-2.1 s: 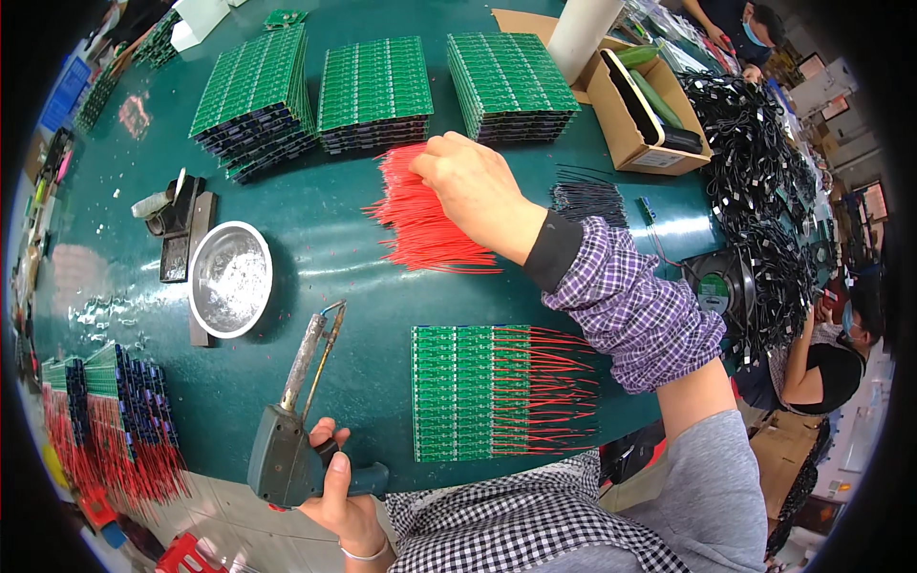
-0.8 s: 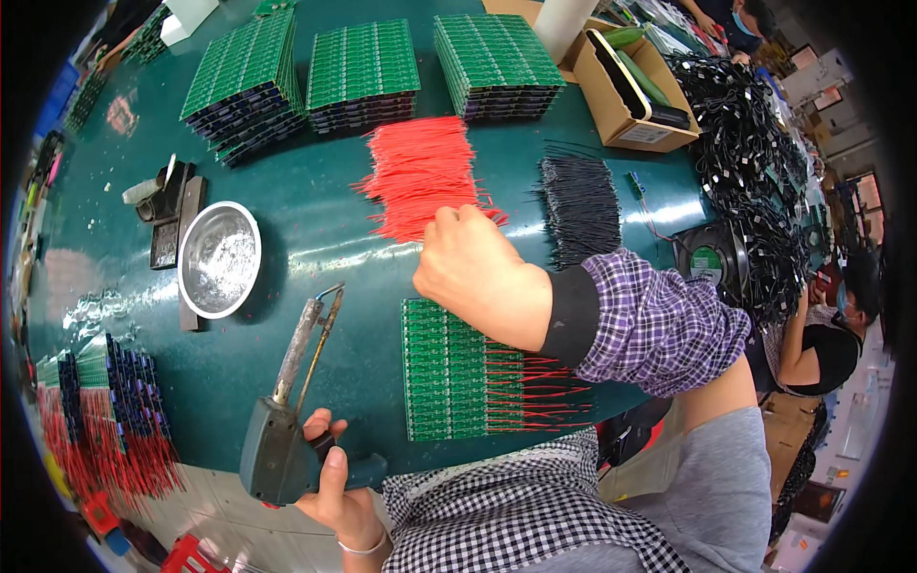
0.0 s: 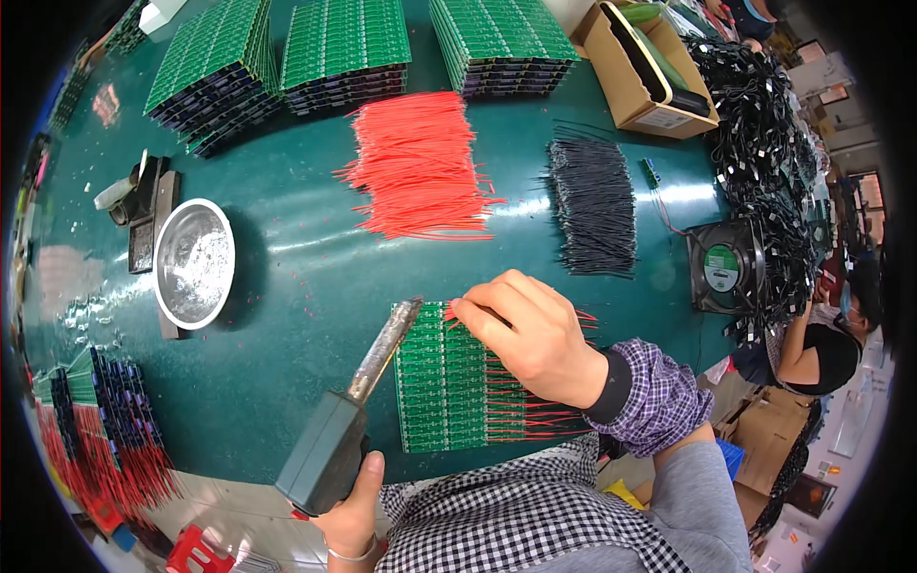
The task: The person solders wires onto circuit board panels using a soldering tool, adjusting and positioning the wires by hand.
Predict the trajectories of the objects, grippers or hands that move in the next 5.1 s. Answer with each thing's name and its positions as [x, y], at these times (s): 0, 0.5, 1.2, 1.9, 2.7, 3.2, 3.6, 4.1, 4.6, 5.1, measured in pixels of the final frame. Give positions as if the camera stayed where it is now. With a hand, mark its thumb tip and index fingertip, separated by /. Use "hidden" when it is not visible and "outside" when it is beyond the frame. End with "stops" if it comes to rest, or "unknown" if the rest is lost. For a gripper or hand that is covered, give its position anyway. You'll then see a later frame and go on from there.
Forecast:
dark green soldering gun: [338, 418] [356, 422] [361, 421] [349, 428] [360, 430] [351, 436] [350, 437] [358, 439] [363, 438] [344, 445]
small bunch of red wires: [454, 311] [448, 313] [447, 313] [448, 315] [446, 324] [445, 324] [445, 326] [447, 335] stops
left hand: [369, 459]/[328, 427] [376, 455]/[351, 439] [375, 456]/[356, 441] [371, 459]/[343, 447] [377, 464]/[356, 451] [372, 471]/[347, 453] [372, 468]/[342, 455] [375, 471]/[353, 457] [376, 471]/[357, 457] [371, 478]/[335, 452]
right hand: [478, 327]/[467, 305] [472, 332]/[463, 310] [470, 334]/[460, 310] [472, 331]/[463, 309] [470, 345]/[462, 321] [469, 343]/[462, 320] [468, 343]/[462, 322] [472, 353]/[466, 331] stops

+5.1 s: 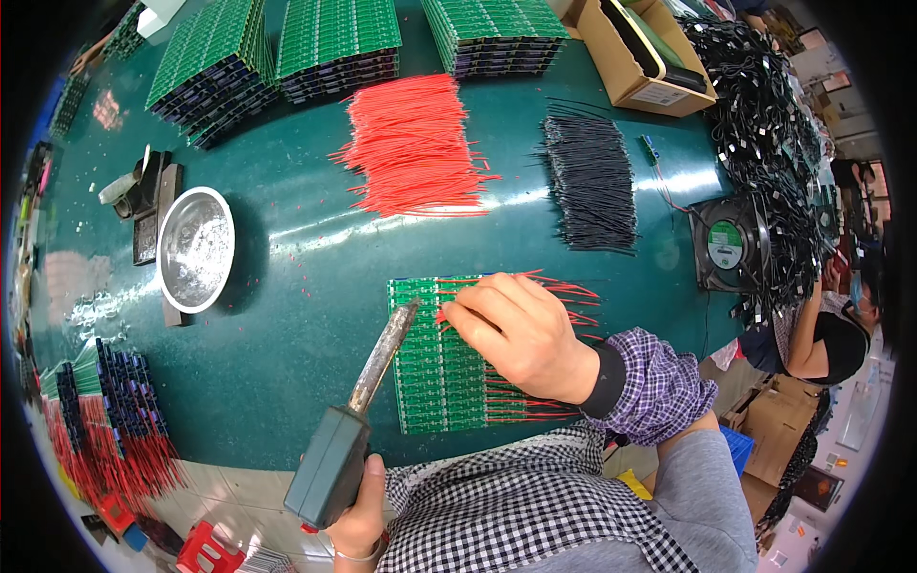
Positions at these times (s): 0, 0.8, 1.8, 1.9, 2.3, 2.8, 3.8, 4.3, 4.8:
dark green soldering gun: [344, 428] [358, 427] [351, 436] [351, 436] [355, 438] [365, 435] [352, 447] [365, 442] [362, 446]
small bunch of red wires: [443, 314] [444, 323] [444, 324] [443, 323] [445, 335] [446, 334] [447, 347] stops
left hand: [371, 462]/[335, 435] [376, 462]/[353, 447] [374, 467]/[348, 452] [374, 469]/[346, 453] [374, 470]/[350, 457] [379, 469]/[360, 455] [375, 475]/[348, 462] [378, 474]/[360, 461] [376, 473]/[360, 463]
right hand: [467, 330]/[461, 309] [469, 342]/[462, 320] [468, 340]/[462, 321] [468, 339]/[462, 320] [472, 355]/[458, 329] [471, 353]/[464, 333] [473, 364]/[465, 343] stops

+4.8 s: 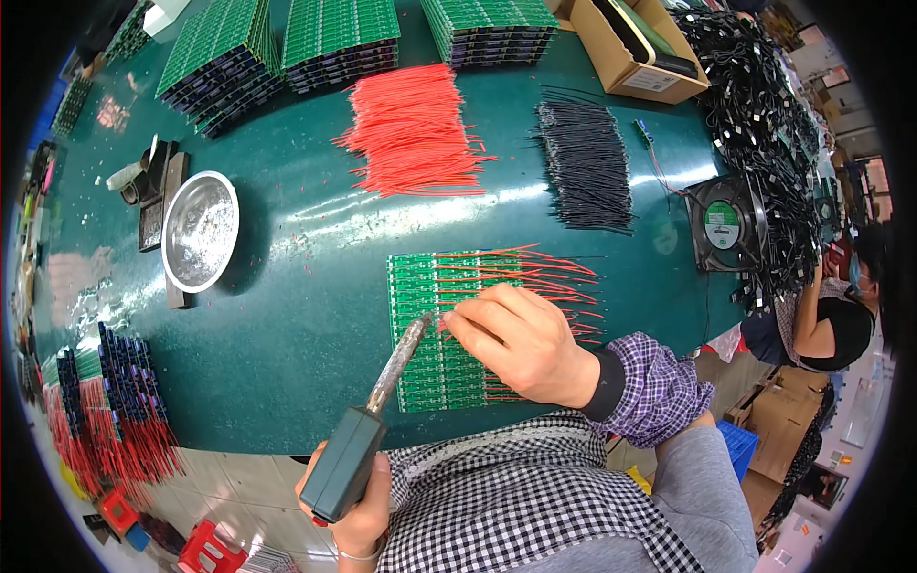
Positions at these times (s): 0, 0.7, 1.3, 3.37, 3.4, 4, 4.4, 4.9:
small bunch of red wires: [444, 321] [444, 322] [445, 334] [445, 343] stops
left hand: [375, 457]/[358, 446] [373, 461]/[354, 451] [374, 463]/[351, 452] [379, 474]/[344, 451] stops
right hand: [471, 340]/[462, 320] [468, 338]/[462, 321] [467, 351]/[463, 332] [472, 362]/[460, 339] stops

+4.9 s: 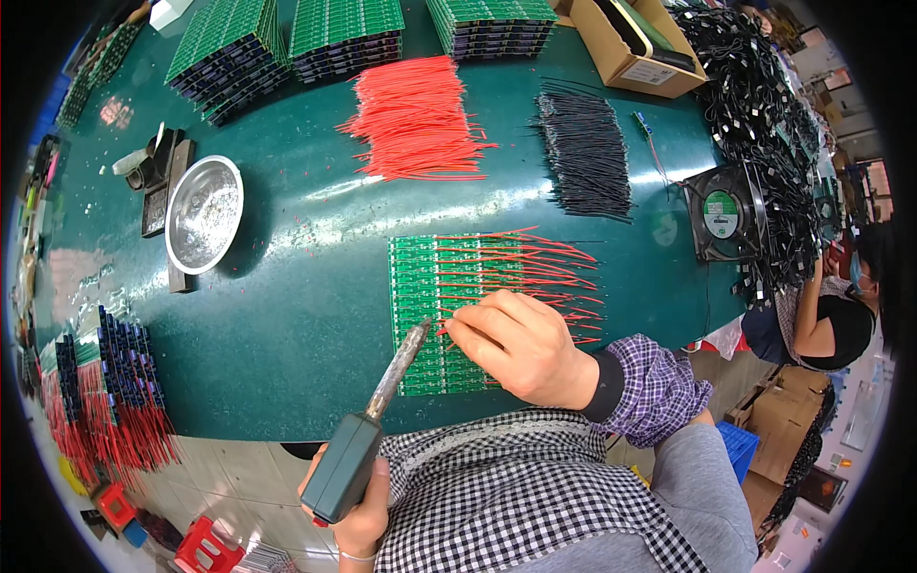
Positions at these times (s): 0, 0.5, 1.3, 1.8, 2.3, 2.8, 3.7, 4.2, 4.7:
dark green soldering gun: [360, 434] [356, 436] [350, 439] [342, 438] [325, 436] [324, 438] [368, 431] [364, 436] [356, 441]
left hand: [377, 462]/[358, 448] [375, 463]/[346, 444] [372, 472]/[341, 446] [369, 468]/[334, 444] [351, 465]/[319, 443] [353, 467]/[322, 446] [383, 465]/[366, 452] [382, 468]/[366, 457] [379, 468]/[356, 454]

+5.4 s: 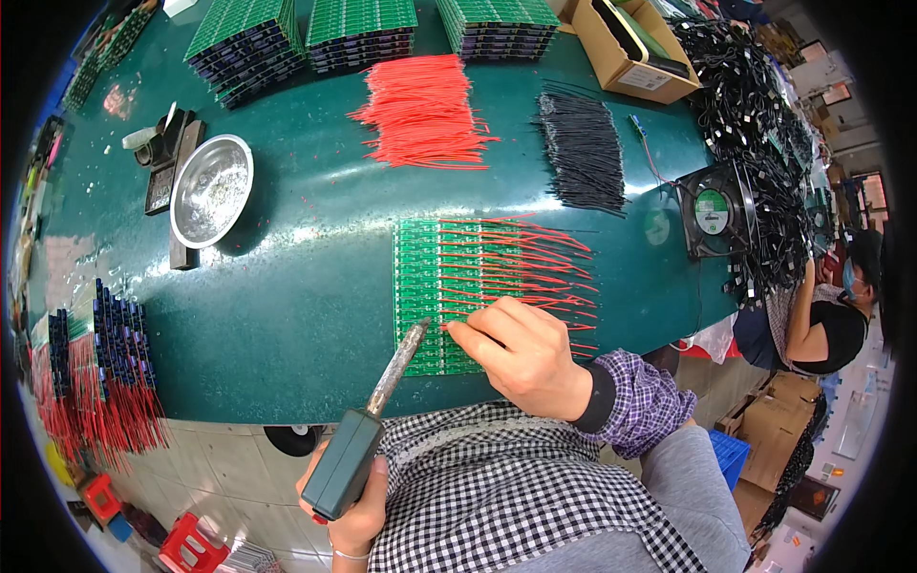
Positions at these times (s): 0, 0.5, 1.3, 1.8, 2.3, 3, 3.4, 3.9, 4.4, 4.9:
small bunch of red wires: [449, 327] [448, 325] [448, 324] [565, 316] [448, 333] [450, 333] [449, 332] [464, 336] [470, 359] [446, 341]
left hand: [380, 462]/[353, 441] [380, 459]/[358, 442] [378, 463]/[346, 440] [370, 464]/[339, 442] [382, 466]/[358, 453] [384, 464]/[364, 449] [379, 470]/[359, 458] [379, 468]/[354, 457] [377, 470]/[350, 458] [383, 473]/[361, 459]
right hand: [479, 347]/[460, 326] [477, 348]/[460, 326] [478, 345]/[460, 323] [576, 337]/[573, 318] [472, 346]/[460, 333] [474, 348]/[462, 334] [471, 347]/[461, 333] [488, 352]/[477, 338] [500, 373]/[488, 358] [470, 356]/[457, 343]

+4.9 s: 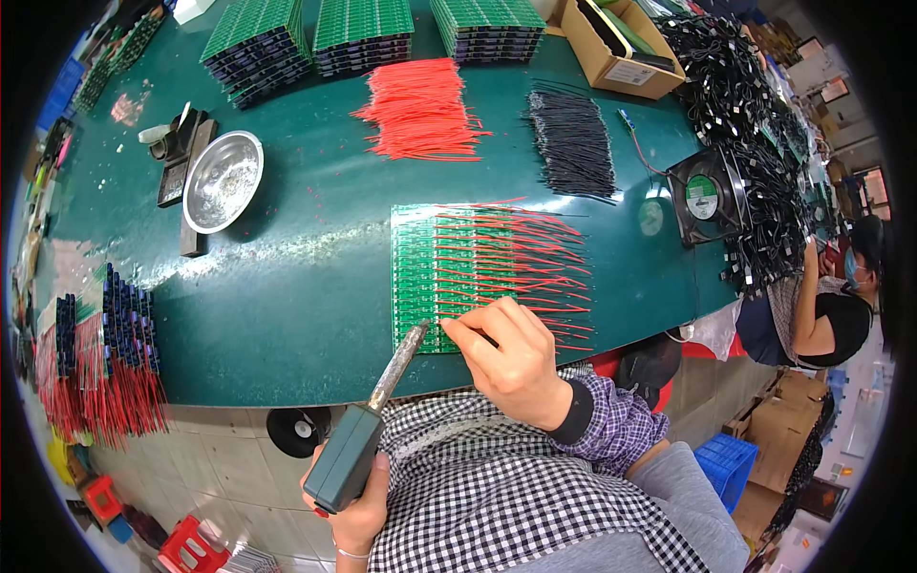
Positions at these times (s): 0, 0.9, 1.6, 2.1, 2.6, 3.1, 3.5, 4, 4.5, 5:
dark green soldering gun: [361, 424] [354, 430] [344, 429] [362, 432] [368, 432] [339, 421] [197, 405] [201, 267] [206, 326] [329, 402]
small bunch of red wires: [443, 322] [443, 322] [530, 313] [443, 334] [445, 337] [446, 331] hidden hidden hidden hidden
left hand: [379, 458]/[358, 443] [375, 459]/[354, 448] [368, 458]/[343, 448] [378, 465]/[353, 448] [382, 465]/[366, 455] [366, 455]/[340, 438] [236, 426]/[199, 415] [232, 303]/[218, 304] [244, 353]/[234, 356] [373, 434]/[341, 415]
right hand: [467, 339]/[453, 323] [465, 338]/[454, 322] [545, 329]/[541, 312] [466, 346]/[455, 334] [466, 346]/[456, 337] [469, 344]/[455, 332] [502, 349]/[491, 339] [524, 341]/[530, 339] [557, 323]/[563, 321] [382, 463]/[343, 439]

